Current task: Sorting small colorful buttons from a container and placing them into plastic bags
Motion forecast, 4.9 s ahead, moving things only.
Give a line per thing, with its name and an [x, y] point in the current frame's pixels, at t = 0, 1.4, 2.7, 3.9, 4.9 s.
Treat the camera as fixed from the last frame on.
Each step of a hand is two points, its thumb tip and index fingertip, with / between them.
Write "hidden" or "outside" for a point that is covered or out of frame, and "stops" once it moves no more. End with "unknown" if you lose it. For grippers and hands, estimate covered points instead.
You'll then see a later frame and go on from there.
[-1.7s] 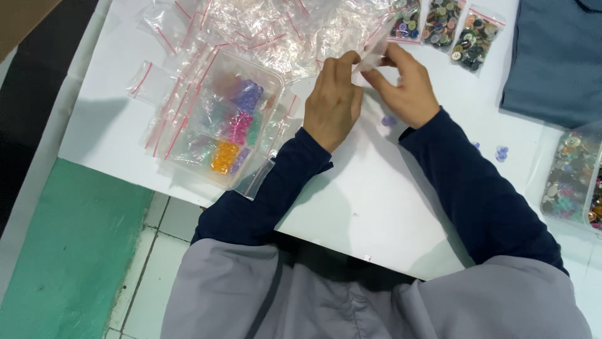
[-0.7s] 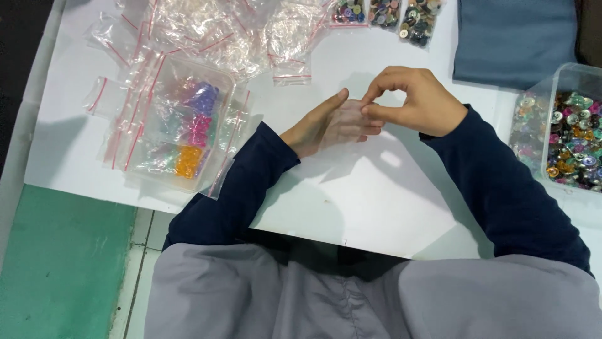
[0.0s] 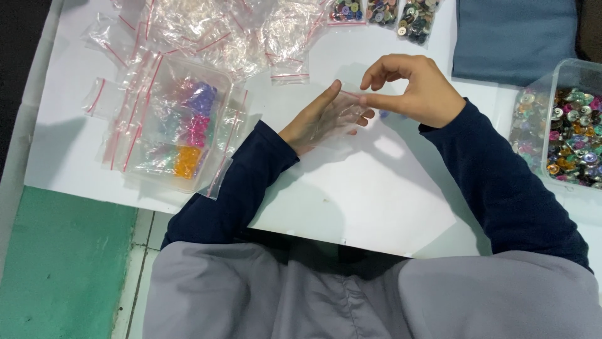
small clear zip bag with red seal: [339, 121] [318, 89] [337, 99] [343, 106] [412, 115]
small stack of purple buttons: hidden [360, 91] [338, 123] hidden hidden
left hand: [337, 81]/[371, 104] [310, 63]/[330, 55] [329, 75]/[351, 76] [335, 82]/[360, 81] [413, 89]/[437, 99]
right hand: [358, 99]/[365, 91] [358, 96]/[348, 87] [377, 105]/[375, 81] [381, 86]/[377, 76] [451, 88]/[450, 75]

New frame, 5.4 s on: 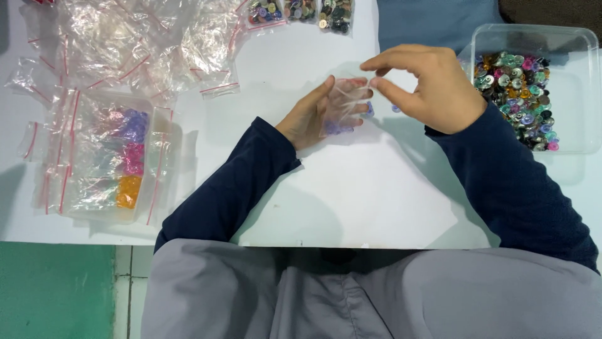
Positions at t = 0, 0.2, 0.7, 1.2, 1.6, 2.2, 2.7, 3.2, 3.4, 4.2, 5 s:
small clear zip bag with red seal: [344, 105] [335, 97] [338, 101] [344, 107] [342, 103] [342, 109] [334, 92] [361, 74] [352, 75] [363, 74] [353, 78]
small stack of purple buttons: [370, 109] [370, 109] [378, 77] hidden hidden hidden hidden hidden hidden hidden hidden
left hand: [333, 76]/[365, 83] [316, 66]/[351, 69] [325, 74]/[357, 75] [334, 83]/[363, 81] [328, 74]/[360, 78] [335, 83]/[365, 88] [310, 71]/[350, 64] [346, 100]/[347, 86] [339, 94]/[341, 84] [348, 100]/[349, 87] [346, 112]/[339, 100]
right hand: [372, 80]/[364, 66] [369, 101]/[370, 82] [375, 79]/[375, 73] [366, 77]/[365, 69] [396, 104]/[396, 99] [351, 87]/[350, 83] [338, 114]/[341, 106] [353, 98]/[354, 84] [351, 94]/[349, 81] [357, 97]/[353, 88] [351, 99]/[349, 90]

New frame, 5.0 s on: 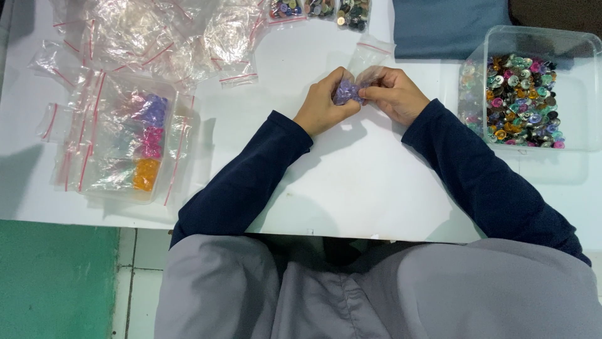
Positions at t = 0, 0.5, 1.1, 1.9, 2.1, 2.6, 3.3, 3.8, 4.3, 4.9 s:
small clear zip bag with red seal: [363, 72] [372, 64] [374, 65] [374, 77] [374, 74] [376, 65] [379, 78] [378, 75] [378, 76] [382, 79]
left hand: [355, 104]/[348, 92] [362, 96]/[357, 81] [362, 94]/[358, 83] [356, 96]/[358, 82] [357, 93]/[358, 80] [355, 86]/[356, 78] [359, 87]/[359, 87] [362, 100]/[358, 94] stops
right hand: [360, 92]/[358, 83] [369, 87]/[366, 76] [369, 85]/[375, 81] [364, 94]/[363, 82] [363, 93]/[362, 81] [379, 66]/[372, 73] [370, 83]/[365, 79] [370, 82]/[365, 81] [367, 84]/[367, 84] [366, 84]/[367, 88]

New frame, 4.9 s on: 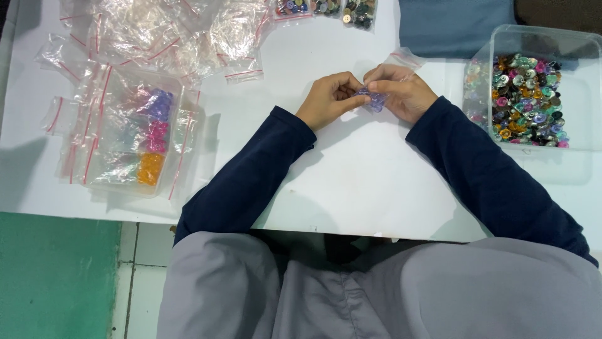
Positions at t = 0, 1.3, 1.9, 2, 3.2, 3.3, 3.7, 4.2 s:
small clear zip bag with red seal: [386, 79] [366, 69] [359, 70] [359, 70] [366, 71] [368, 70] [373, 71] [376, 68]
left hand: [370, 100]/[364, 96] [369, 96]/[365, 88] [367, 95]/[358, 92] [368, 94]/[359, 92] [365, 80]/[363, 81] stops
right hand: [370, 84]/[371, 88] [375, 76]/[374, 75] stops

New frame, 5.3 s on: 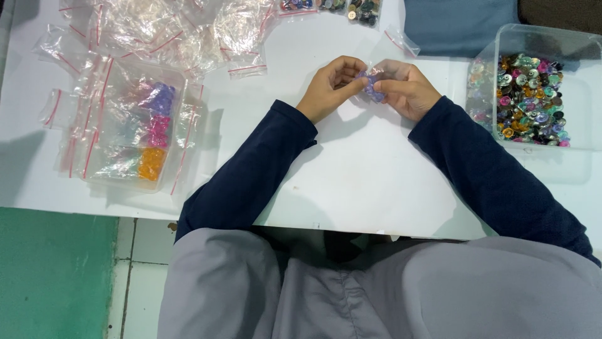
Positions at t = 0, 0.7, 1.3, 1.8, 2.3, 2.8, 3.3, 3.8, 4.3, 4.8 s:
small clear zip bag with red seal: [386, 68] [363, 68] [356, 96] [362, 94] [361, 94] [361, 99] [359, 91] [366, 68] [365, 68] [370, 68]
left hand: [367, 81]/[366, 71] [353, 65]/[352, 68] [358, 65]/[353, 77] [358, 68]/[349, 78] [356, 64]/[344, 77] [366, 74]/[357, 80] [356, 63]/[345, 75] [363, 87]/[352, 80] [359, 94]/[354, 82] [358, 82]/[349, 83]
right hand: [372, 86]/[371, 79] [371, 84]/[365, 82] [373, 74]/[359, 84] [378, 66]/[363, 81] [382, 65]/[369, 72] [369, 77]/[361, 79] [375, 73]/[364, 70] [367, 83]/[364, 78] [369, 82]/[365, 80] [362, 89]/[363, 84]

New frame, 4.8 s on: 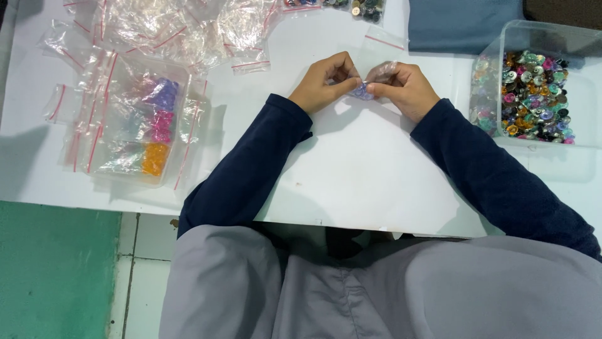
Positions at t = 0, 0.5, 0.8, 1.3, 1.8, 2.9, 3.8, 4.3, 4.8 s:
small clear zip bag with red seal: [374, 66] [358, 66] [263, 75] [88, 150] [125, 168] [153, 160] [142, 165] stops
left hand: [362, 80]/[353, 81] [344, 83]/[340, 86] [266, 105]/[253, 92] [116, 172]/[102, 187] [140, 177]/[122, 172] [174, 164]/[155, 162] [271, 158]/[261, 155] [327, 144]/[322, 136] [511, 118]/[506, 109]
right hand: [366, 87]/[367, 82] [353, 83]/[351, 83] [281, 87]/[281, 66] [118, 149]/[100, 121] [150, 159]/[129, 144] [159, 132]/[147, 134] [268, 153]/[262, 131] [340, 151]/[338, 122] [506, 114]/[521, 82]

